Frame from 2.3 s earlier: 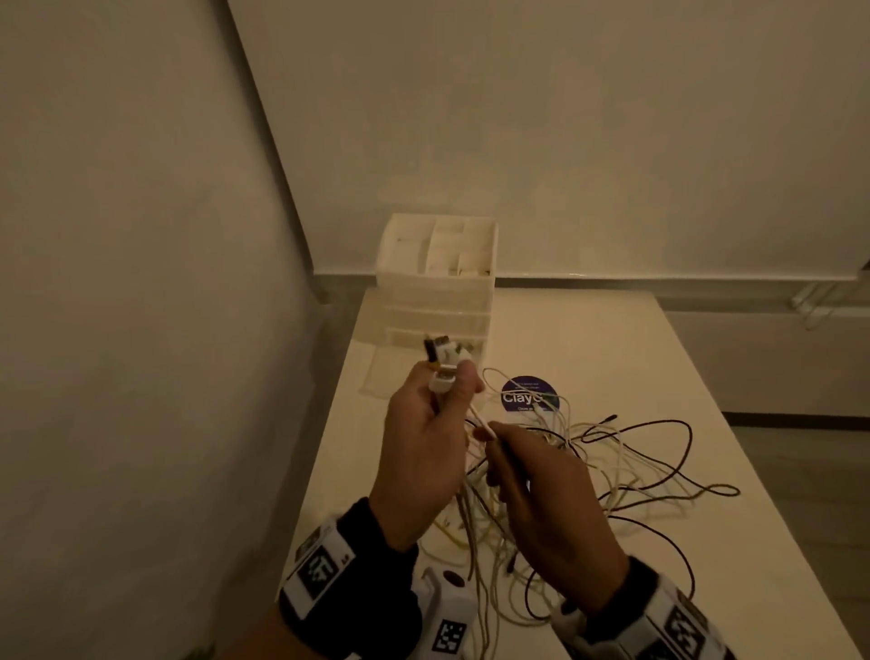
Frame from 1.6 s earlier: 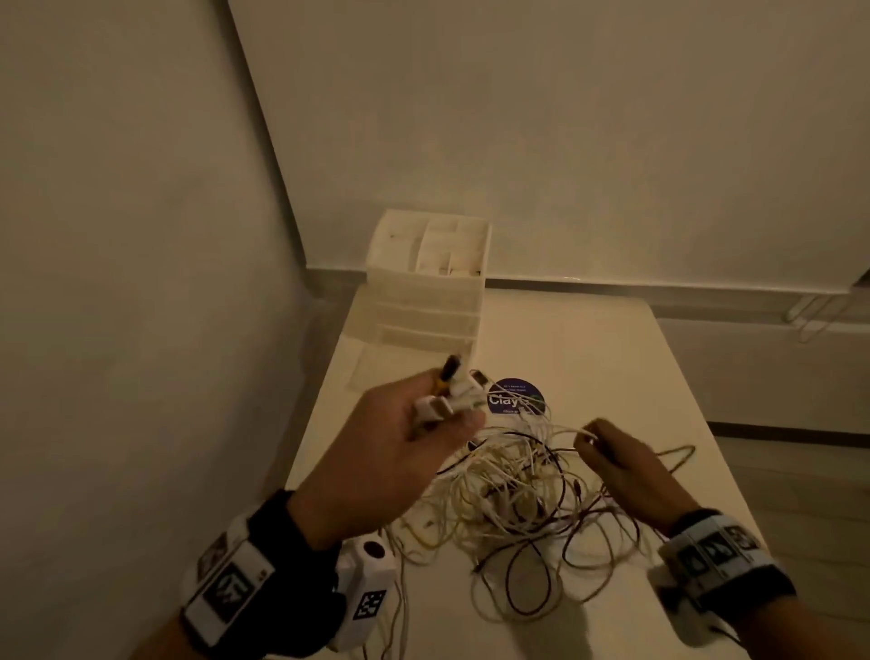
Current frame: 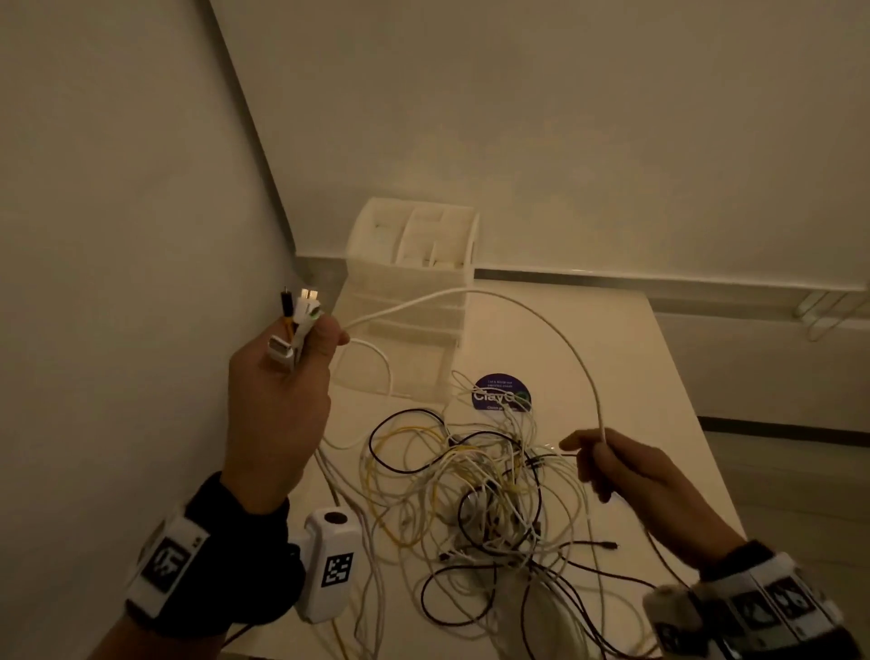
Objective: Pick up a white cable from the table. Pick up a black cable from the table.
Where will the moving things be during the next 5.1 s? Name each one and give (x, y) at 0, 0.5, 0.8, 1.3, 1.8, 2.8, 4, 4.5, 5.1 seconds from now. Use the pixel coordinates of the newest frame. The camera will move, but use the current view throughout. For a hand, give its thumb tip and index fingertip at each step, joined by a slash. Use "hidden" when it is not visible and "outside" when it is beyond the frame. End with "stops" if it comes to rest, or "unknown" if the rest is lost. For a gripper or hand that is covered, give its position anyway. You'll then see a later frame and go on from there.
bunch of USB cables: (296, 333) (249, 351) (226, 379) (322, 467) (325, 422) (416, 436) (313, 392) (201, 362) (448, 426)
white cable: (530, 310) (433, 507) (308, 589) hidden hidden hidden hidden hidden hidden
black cable: (564, 585) (564, 585) (564, 585) (564, 585) (564, 585) (585, 604) (406, 477) (395, 476) (429, 516)
left hand: (318, 315)/(340, 340) (283, 341)/(299, 367) (260, 374)/(274, 401) (327, 488)/(327, 524) (320, 466)/(344, 484) (461, 427)/(443, 495) (336, 358)/(371, 402) (248, 329)/(278, 368) (484, 432)/(453, 456)
right hand: (597, 442)/(566, 453) outside unknown

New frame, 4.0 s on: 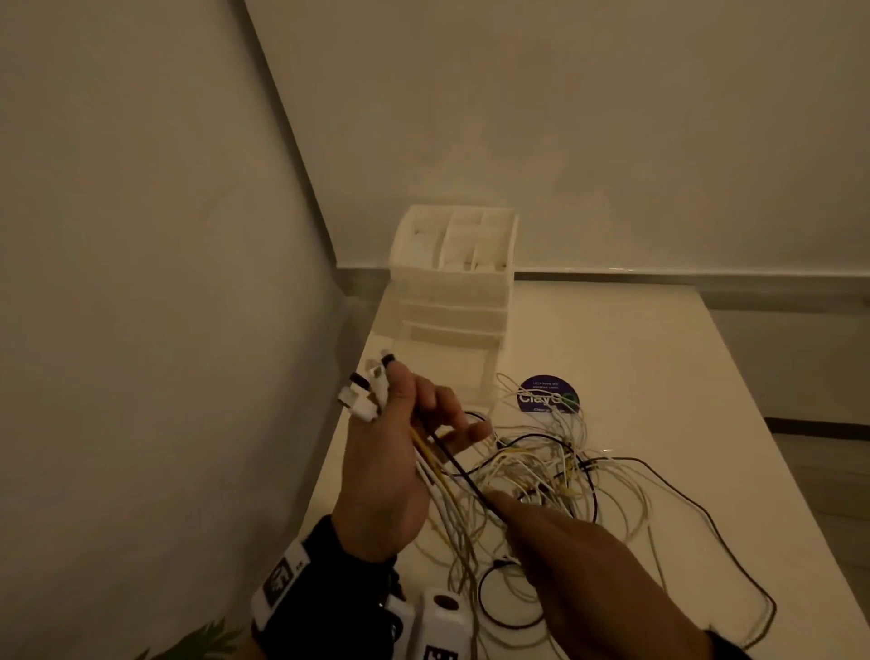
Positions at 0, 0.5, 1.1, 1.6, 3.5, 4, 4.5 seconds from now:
bunch of USB cables: (378, 397) (276, 370) (510, 429) (420, 368) (395, 382) hidden hidden
black cable: (469, 480) (452, 479) (492, 520) (520, 397) (538, 376) hidden hidden
left hand: (398, 363)/(433, 406) (318, 339)/(344, 375) (547, 435)/(516, 459) (460, 348)/(455, 397) (430, 374)/(438, 376) unknown
right hand: (503, 541)/(464, 477) (585, 504)/(574, 528) (522, 436)/(521, 434) (583, 459)/(581, 474) (624, 426)/(605, 425) unknown

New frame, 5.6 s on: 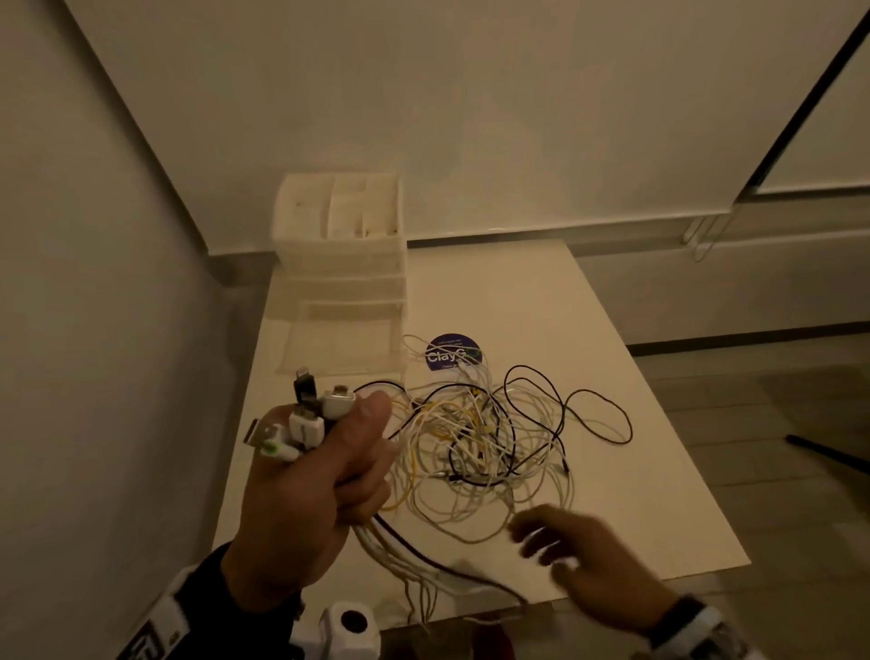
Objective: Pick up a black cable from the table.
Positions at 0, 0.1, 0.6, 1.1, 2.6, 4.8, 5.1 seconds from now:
bunch of USB cables: (304, 427) (319, 423) (387, 375) (392, 335) (359, 388) hidden (258, 452)
black cable: (442, 567) (436, 570) (518, 497) (482, 476) (335, 536) hidden hidden
black cable: (541, 388) (541, 388) (551, 389) (538, 334) (391, 425) hidden hidden
left hand: (387, 419)/(338, 474) (397, 404)/(351, 470) (448, 346)/(436, 416) (433, 316)/(462, 316) (399, 387)/(396, 393) unknown
right hand: (553, 574)/(510, 539) (607, 497)/(570, 489) (569, 447)/(564, 441) (584, 330)/(555, 320) (426, 400)/(437, 423) unknown

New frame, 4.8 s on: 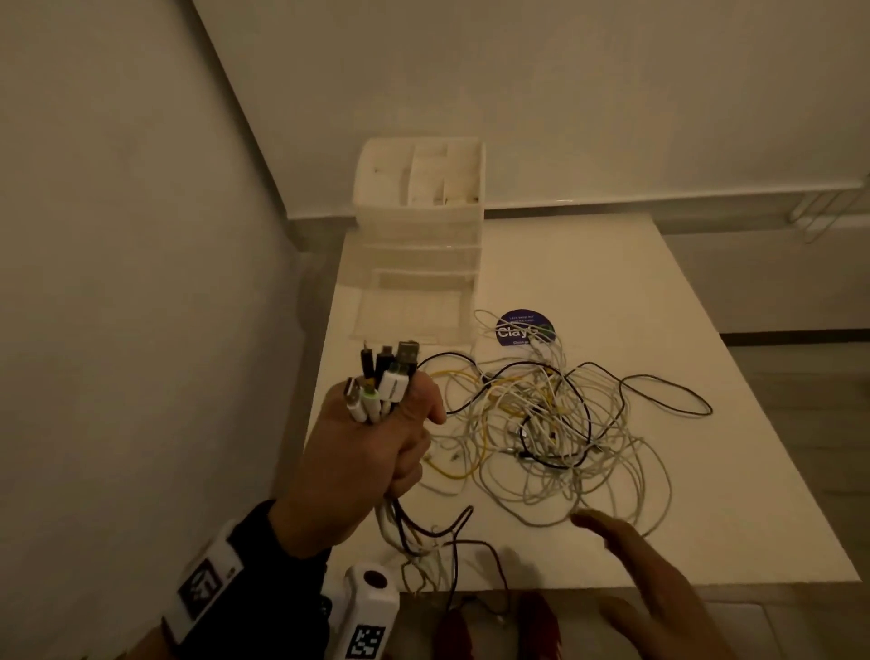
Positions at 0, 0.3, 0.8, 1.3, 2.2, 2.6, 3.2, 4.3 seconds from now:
bunch of USB cables: hidden (373, 410) (322, 421) (376, 393) (320, 386) (309, 371) (254, 414) (478, 312)
white cable: hidden hidden hidden hidden (448, 427) (448, 427) (432, 444) (528, 329)

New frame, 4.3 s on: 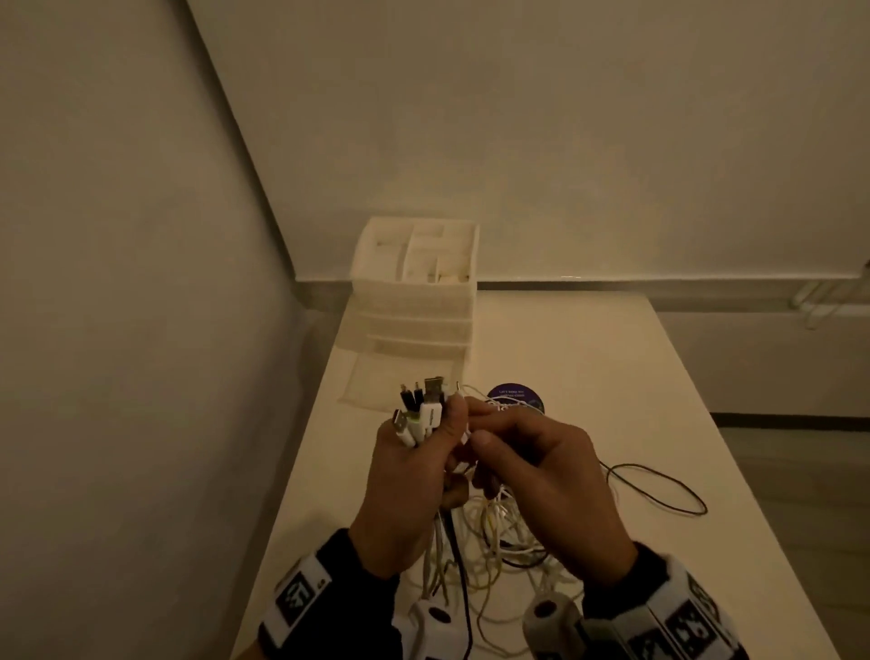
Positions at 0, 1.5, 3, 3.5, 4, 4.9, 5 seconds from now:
bunch of USB cables: (423, 414) (270, 346) (340, 384) (169, 441) (126, 490) (26, 532) (17, 538)
white cable: (469, 435) (419, 397) (447, 449) (354, 622) outside hidden hidden
left hand: (459, 396)/(484, 416) (327, 315)/(335, 363) (372, 375)/(373, 390) (231, 421)/(260, 421) (184, 459)/(225, 468) (78, 498)/(144, 500) (66, 506)/(137, 505)
right hand: (476, 438)/(463, 438) (502, 480)/(503, 503) (525, 548)/(517, 582) unknown

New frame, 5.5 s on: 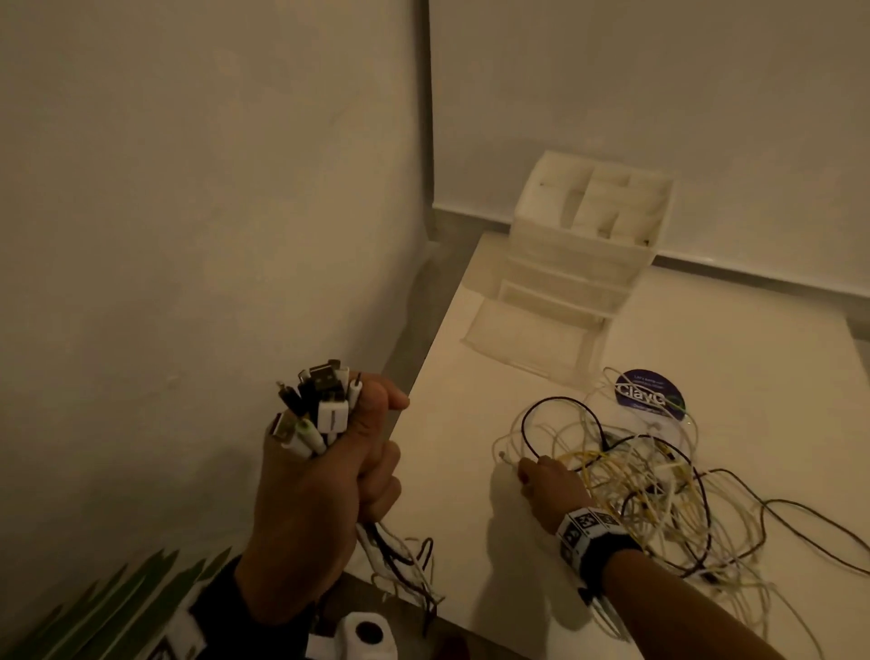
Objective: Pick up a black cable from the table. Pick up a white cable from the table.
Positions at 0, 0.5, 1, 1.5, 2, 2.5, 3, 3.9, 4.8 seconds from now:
bunch of USB cables: (319, 411) (333, 427) (313, 427) (375, 403) (663, 371) (589, 256) (617, 268) (515, 263) (598, 315)
white cable: (511, 460) (519, 512) (486, 478) hidden outside outside hidden hidden hidden
left hand: (378, 390)/(397, 409) (400, 414)/(407, 423) (375, 416)/(387, 425) (426, 391)/(456, 373) (758, 375)/(786, 391) (631, 217)/(649, 295) (700, 276)/(675, 307) (561, 244)/(569, 303) unknown
right hand: (530, 484)/(525, 476) (565, 469)/(547, 466) (486, 505)/(490, 472) (526, 476)/(513, 492) (737, 401)/(690, 437) (766, 566)/(720, 566) (825, 551)/(811, 578) outside unknown

